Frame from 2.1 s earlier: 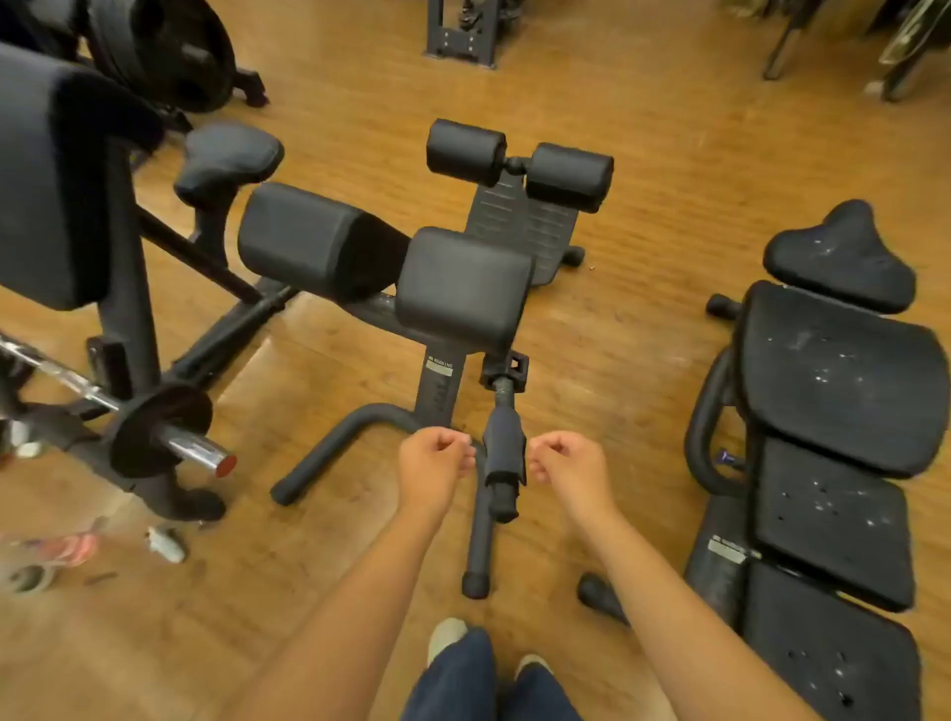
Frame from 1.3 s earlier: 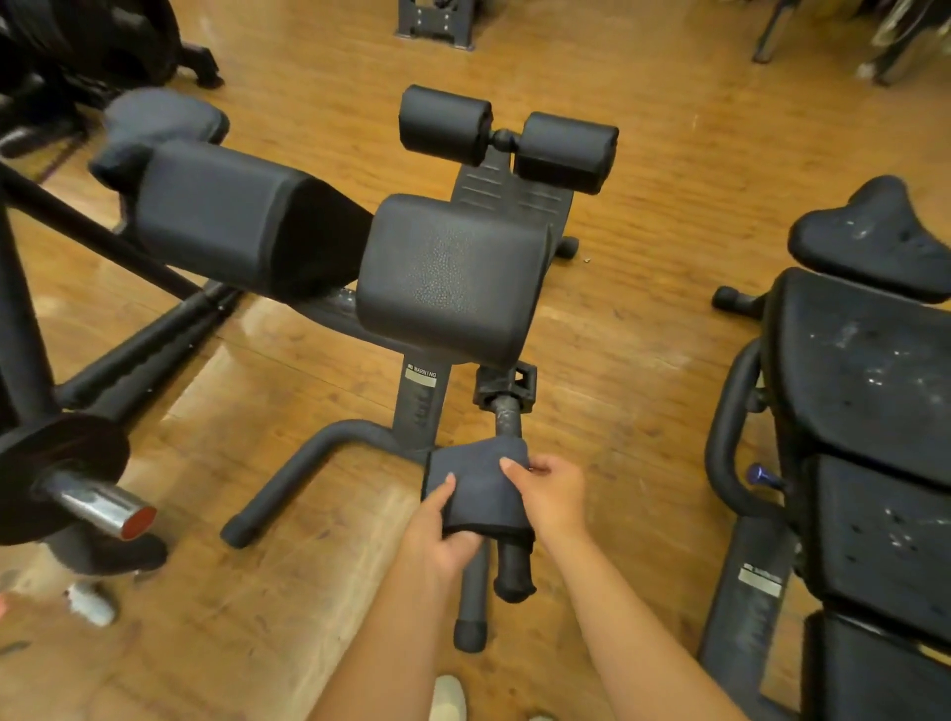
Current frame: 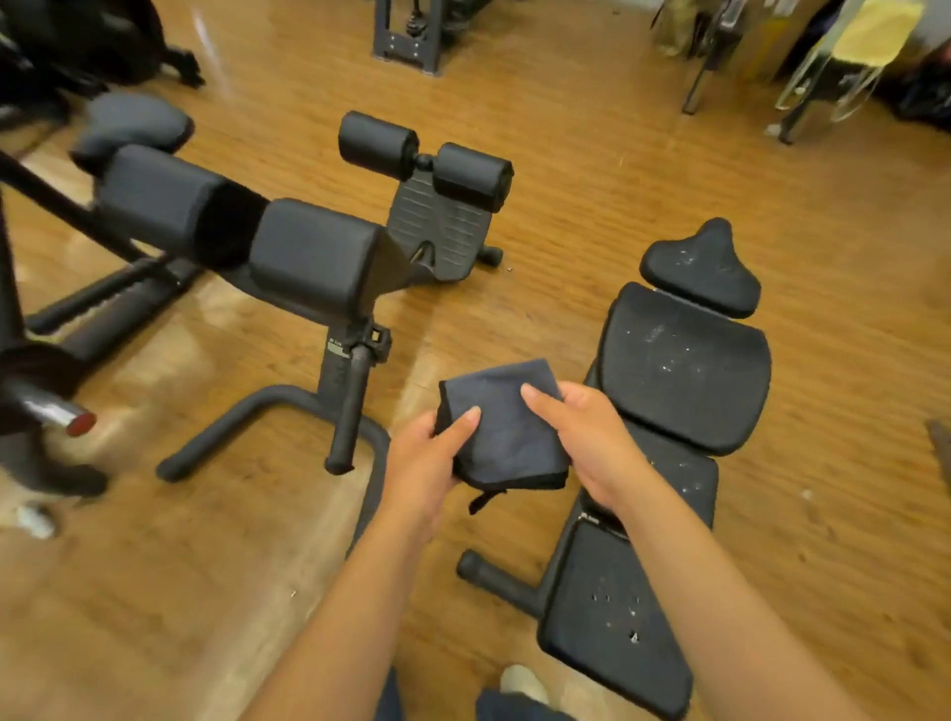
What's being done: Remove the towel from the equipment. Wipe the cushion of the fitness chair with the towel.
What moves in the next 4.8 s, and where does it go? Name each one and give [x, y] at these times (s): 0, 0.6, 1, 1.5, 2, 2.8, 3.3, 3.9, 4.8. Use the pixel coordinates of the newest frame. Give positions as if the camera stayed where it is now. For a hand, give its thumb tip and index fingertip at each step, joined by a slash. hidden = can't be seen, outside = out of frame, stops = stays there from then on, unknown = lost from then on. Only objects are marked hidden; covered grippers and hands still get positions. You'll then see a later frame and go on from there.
dark grey towel: [504, 425] [694, 637] outside [775, 645] [630, 571] [667, 630] [584, 597] [598, 548] [593, 542]
left hand: [476, 410]/[483, 406] [665, 658]/[658, 634] outside [764, 701]/[753, 686] [660, 660]/[619, 656] [639, 665]/[600, 649] [636, 658]/[597, 653] stops
right hand: [520, 386]/[504, 392] [702, 607]/[690, 614] [818, 719]/[784, 714] [772, 623]/[755, 624] [650, 580]/[622, 570] [696, 659]/[654, 647] [605, 621]/[568, 609] [612, 572]/[581, 550] [605, 542]/[580, 536]

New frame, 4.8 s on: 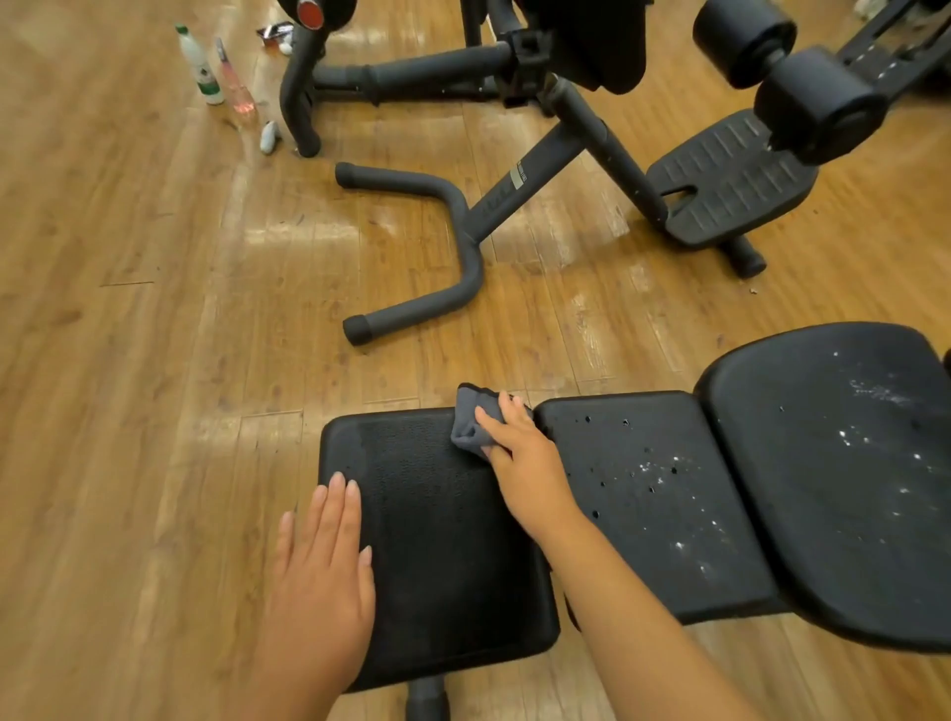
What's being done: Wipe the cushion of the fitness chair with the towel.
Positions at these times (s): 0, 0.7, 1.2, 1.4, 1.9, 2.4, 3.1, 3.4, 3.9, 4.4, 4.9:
dark grey towel: [481, 419] [491, 481] [401, 415] [418, 414] [482, 509] [440, 572] [451, 580] [506, 502] [655, 472] [593, 422] [634, 566]
left hand: [359, 547]/[347, 487] [367, 541]/[353, 492] [358, 534]/[347, 478] [360, 533]/[349, 469] [361, 533]/[347, 488] [366, 534]/[351, 478] [358, 551]/[346, 490] [424, 569]/[410, 515] [597, 517]/[568, 474] [584, 523]/[554, 482] [574, 523]/[555, 471]
right hand: [492, 437]/[478, 397] [484, 525]/[482, 462] [373, 422]/[361, 403] [408, 425]/[397, 383] [473, 558]/[473, 496] [434, 643]/[425, 564] [469, 640]/[438, 568] [512, 542]/[501, 485] [667, 504]/[653, 464] [588, 457]/[570, 415] [632, 585]/[601, 547]

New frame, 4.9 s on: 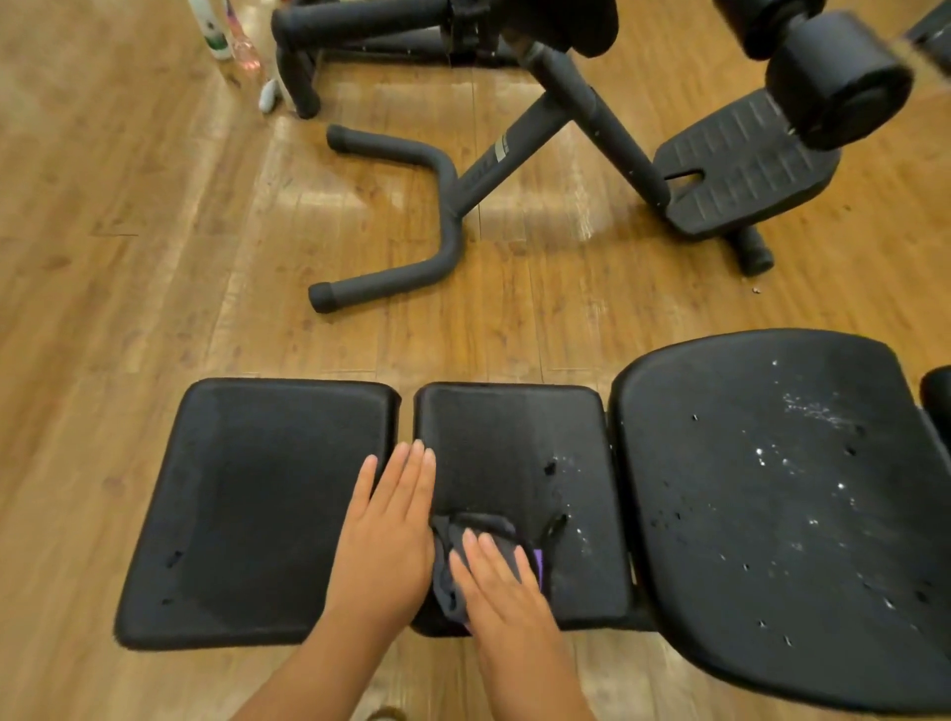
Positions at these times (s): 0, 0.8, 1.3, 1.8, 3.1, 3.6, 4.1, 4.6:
dark grey towel: [481, 565] [520, 529] [562, 409] [562, 515] [587, 490] [441, 387] [560, 397] [563, 516]
right hand: [473, 584]/[452, 541] [502, 584]/[500, 517] [554, 440]/[545, 393] [551, 557]/[540, 504] [571, 533]/[574, 480] [412, 415]/[402, 389] [553, 430]/[551, 382] [556, 539]/[547, 491]

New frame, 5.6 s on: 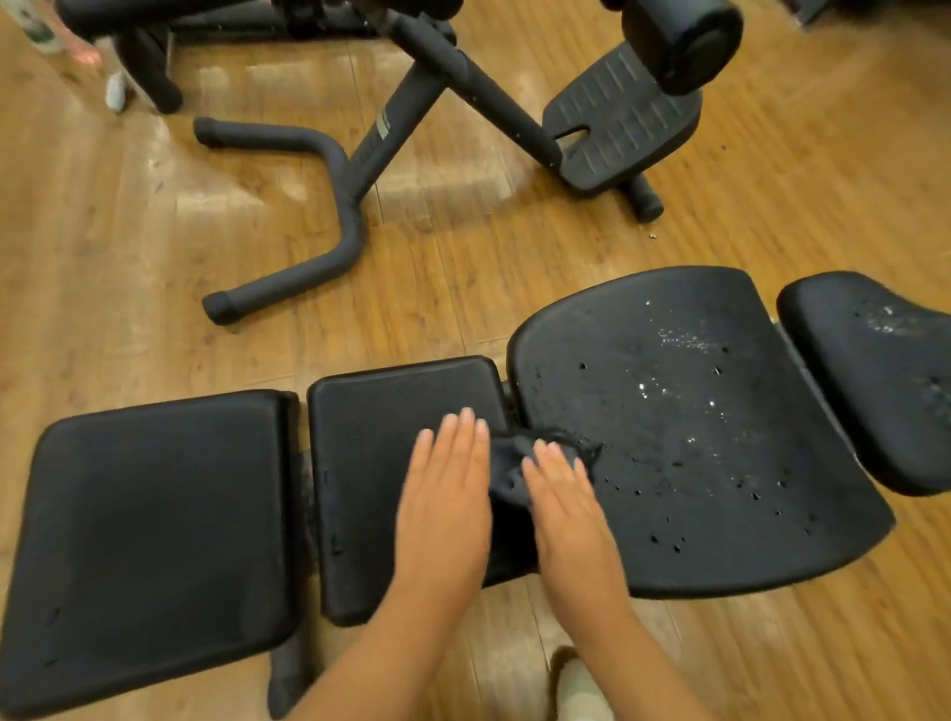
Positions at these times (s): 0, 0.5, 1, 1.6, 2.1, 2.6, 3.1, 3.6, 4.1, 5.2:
dark grey towel: [532, 465] [566, 432] [535, 320] [590, 534] [565, 300] [615, 514] [585, 325] [610, 404] [688, 521] [713, 521]
left hand: [472, 479]/[467, 429] [520, 463]/[499, 423] [516, 459]/[501, 414] [518, 464]/[500, 418] [516, 461]/[499, 418] [515, 462]/[501, 417] [521, 470]/[504, 424] [518, 456]/[496, 415] [625, 426]/[598, 396] [610, 419]/[589, 386]
right hand: [541, 493]/[528, 458] [566, 471]/[548, 425] [519, 337]/[508, 306] [587, 545]/[557, 518] [553, 316]/[547, 279] [626, 540]/[599, 492] [580, 352]/[572, 309] [622, 441]/[599, 395] [686, 536]/[679, 482] [715, 542]/[690, 501]

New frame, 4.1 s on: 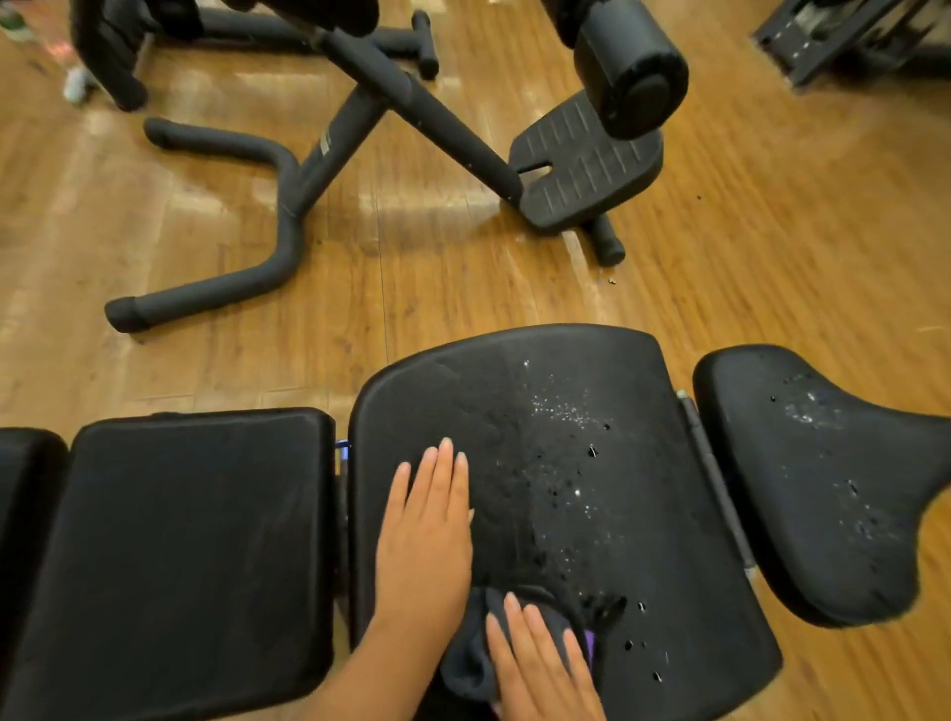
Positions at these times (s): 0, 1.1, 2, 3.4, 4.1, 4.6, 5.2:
dark grey towel: [508, 644] [541, 645] [566, 318] [604, 332] [646, 644] [633, 410] [714, 628]
left hand: [460, 509]/[447, 465] [446, 498]/[437, 452] [447, 484]/[444, 435] [457, 487]/[437, 451] [453, 499]/[437, 454] [597, 492]/[569, 448] [598, 490]/[571, 444]
right hand: [506, 661]/[505, 590] [537, 675]/[520, 614] [543, 326]/[547, 289] [591, 347]/[591, 303] [652, 712]/[617, 613] [629, 432]/[625, 384] [717, 653]/[701, 582]

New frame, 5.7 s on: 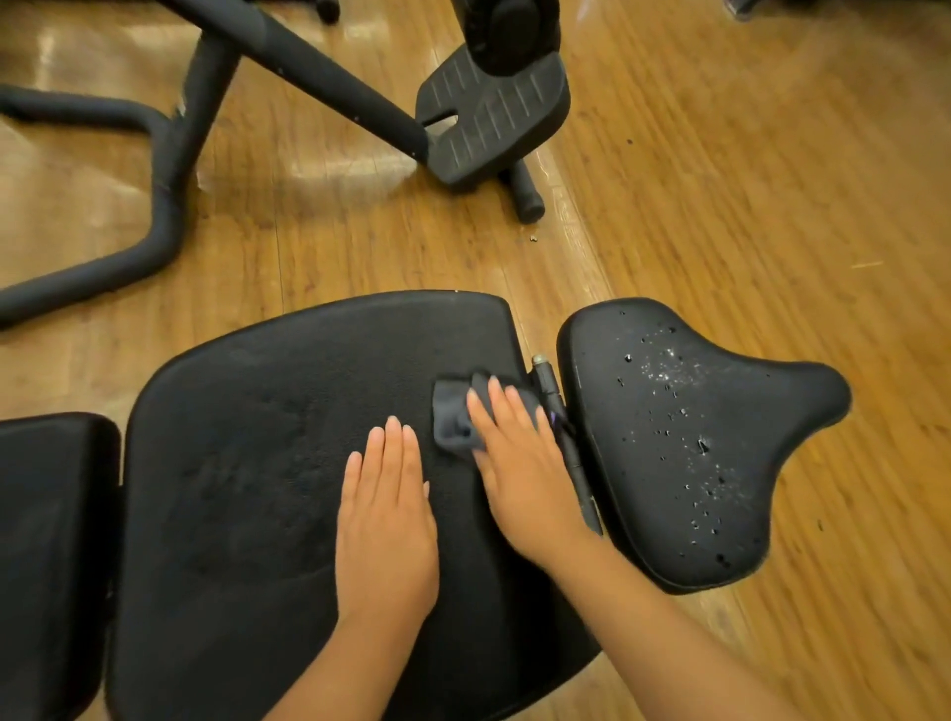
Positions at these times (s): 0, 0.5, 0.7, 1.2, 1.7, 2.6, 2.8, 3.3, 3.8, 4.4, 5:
dark grey towel: [483, 415] [451, 297] [464, 388] [509, 565] [456, 291] [507, 621] [572, 593] [624, 452] [595, 409] [582, 305] [650, 544]
left hand: [416, 485]/[397, 436] [407, 482]/[393, 433] [411, 483]/[394, 434] [412, 484]/[390, 438] [405, 478]/[388, 430] [413, 498]/[395, 449] [505, 498]/[492, 449] [552, 491]/[523, 448] [554, 462]/[535, 413] [554, 455]/[524, 424] [548, 479]/[530, 425]
right hand: [479, 442]/[472, 388] [441, 313]/[431, 271] [462, 421]/[448, 371] [494, 611]/[479, 522] [450, 303]/[443, 262] [507, 647]/[493, 599] [595, 605]/[587, 539] [633, 490]/[618, 434] [588, 454]/[569, 405] [562, 315]/[556, 290] [680, 568]/[629, 527]

